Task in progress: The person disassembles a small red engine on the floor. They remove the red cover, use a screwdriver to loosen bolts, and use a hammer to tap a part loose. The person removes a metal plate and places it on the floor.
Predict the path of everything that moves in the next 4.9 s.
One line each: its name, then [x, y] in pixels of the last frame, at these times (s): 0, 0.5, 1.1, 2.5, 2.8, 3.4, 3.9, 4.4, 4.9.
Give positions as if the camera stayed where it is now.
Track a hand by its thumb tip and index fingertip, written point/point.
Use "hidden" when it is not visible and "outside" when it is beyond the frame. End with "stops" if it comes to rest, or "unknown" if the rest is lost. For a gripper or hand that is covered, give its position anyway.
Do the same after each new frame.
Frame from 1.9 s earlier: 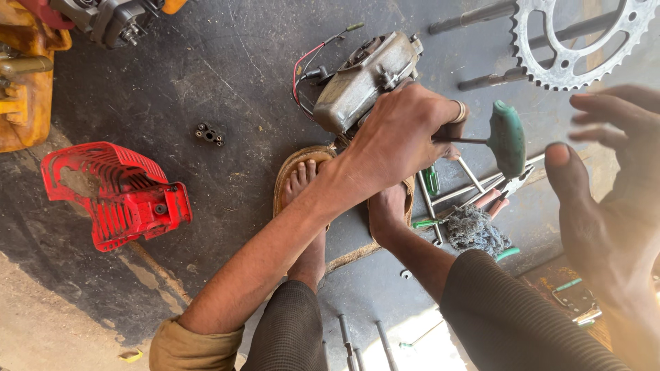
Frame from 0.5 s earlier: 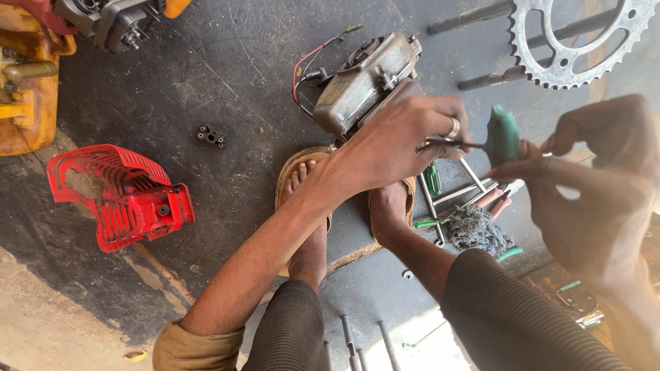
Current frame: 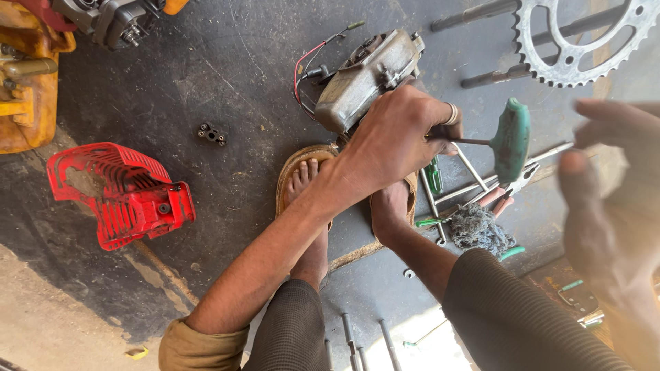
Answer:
green T-handle hex wrench: [501, 143] [504, 131] [497, 129] [512, 139] [508, 133] [508, 136] [508, 142] [507, 126] [500, 149]
left hand: [451, 148]/[453, 136] [437, 135]/[465, 124] [429, 134]/[463, 124] [459, 145]/[469, 135] [431, 134]/[464, 133] [431, 130]/[458, 127] [448, 140]/[449, 127] [426, 130]/[461, 126] [449, 157]/[447, 135]
right hand: [381, 172]/[375, 183] [382, 171]/[377, 176] [378, 180]/[376, 169] [376, 177]/[374, 174] [383, 166]/[374, 184] [380, 167]/[376, 172] [380, 169]/[376, 176] stops

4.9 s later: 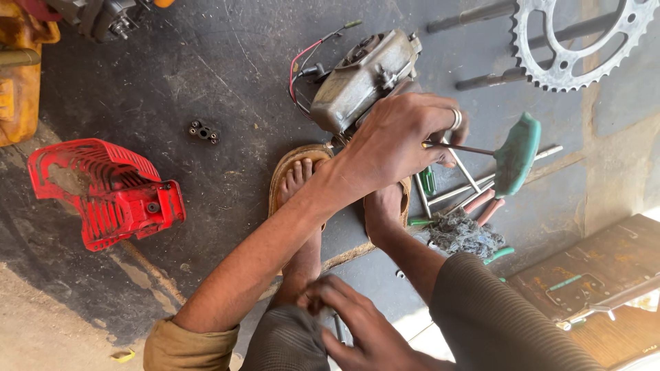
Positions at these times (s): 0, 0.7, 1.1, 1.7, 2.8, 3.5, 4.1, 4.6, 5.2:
green T-handle hex wrench: [503, 155] [515, 159] [510, 152] [505, 154] [509, 144] [512, 144] [501, 159] [516, 149] [515, 148]
left hand: [452, 160]/[452, 139] [454, 155]/[449, 138] [439, 144]/[462, 149] [443, 144]/[453, 143] [458, 151]/[447, 133] [433, 139]/[469, 140] [457, 156]/[471, 148] [454, 148]/[452, 133] [450, 146]/[454, 141]
right hand: [374, 179]/[371, 179] [374, 178]/[372, 175] [380, 165]/[371, 173] [368, 171]/[370, 168] [378, 168]/[371, 172] [376, 168]/[373, 171] [376, 162]/[371, 166] [376, 171]/[374, 178] [378, 154]/[373, 163]

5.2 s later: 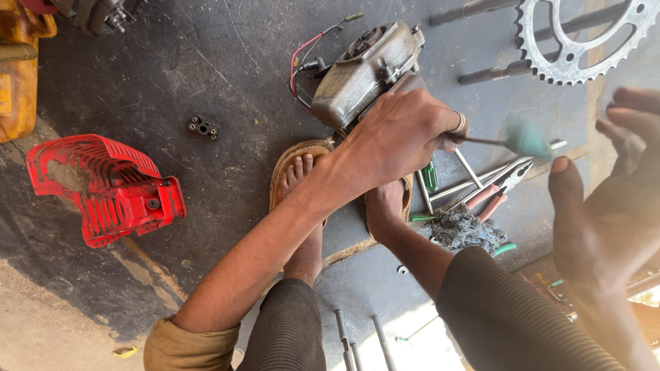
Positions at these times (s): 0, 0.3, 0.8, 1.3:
green T-handle hex wrench: [514, 142] [516, 145] [525, 141] [566, 134]
left hand: [448, 142]/[452, 136] [449, 154]/[448, 127] [404, 144]/[398, 88] [404, 156]/[387, 97]
right hand: [376, 151]/[372, 161] [444, 174]/[455, 125] [456, 140]/[475, 129] [499, 130]/[516, 125]

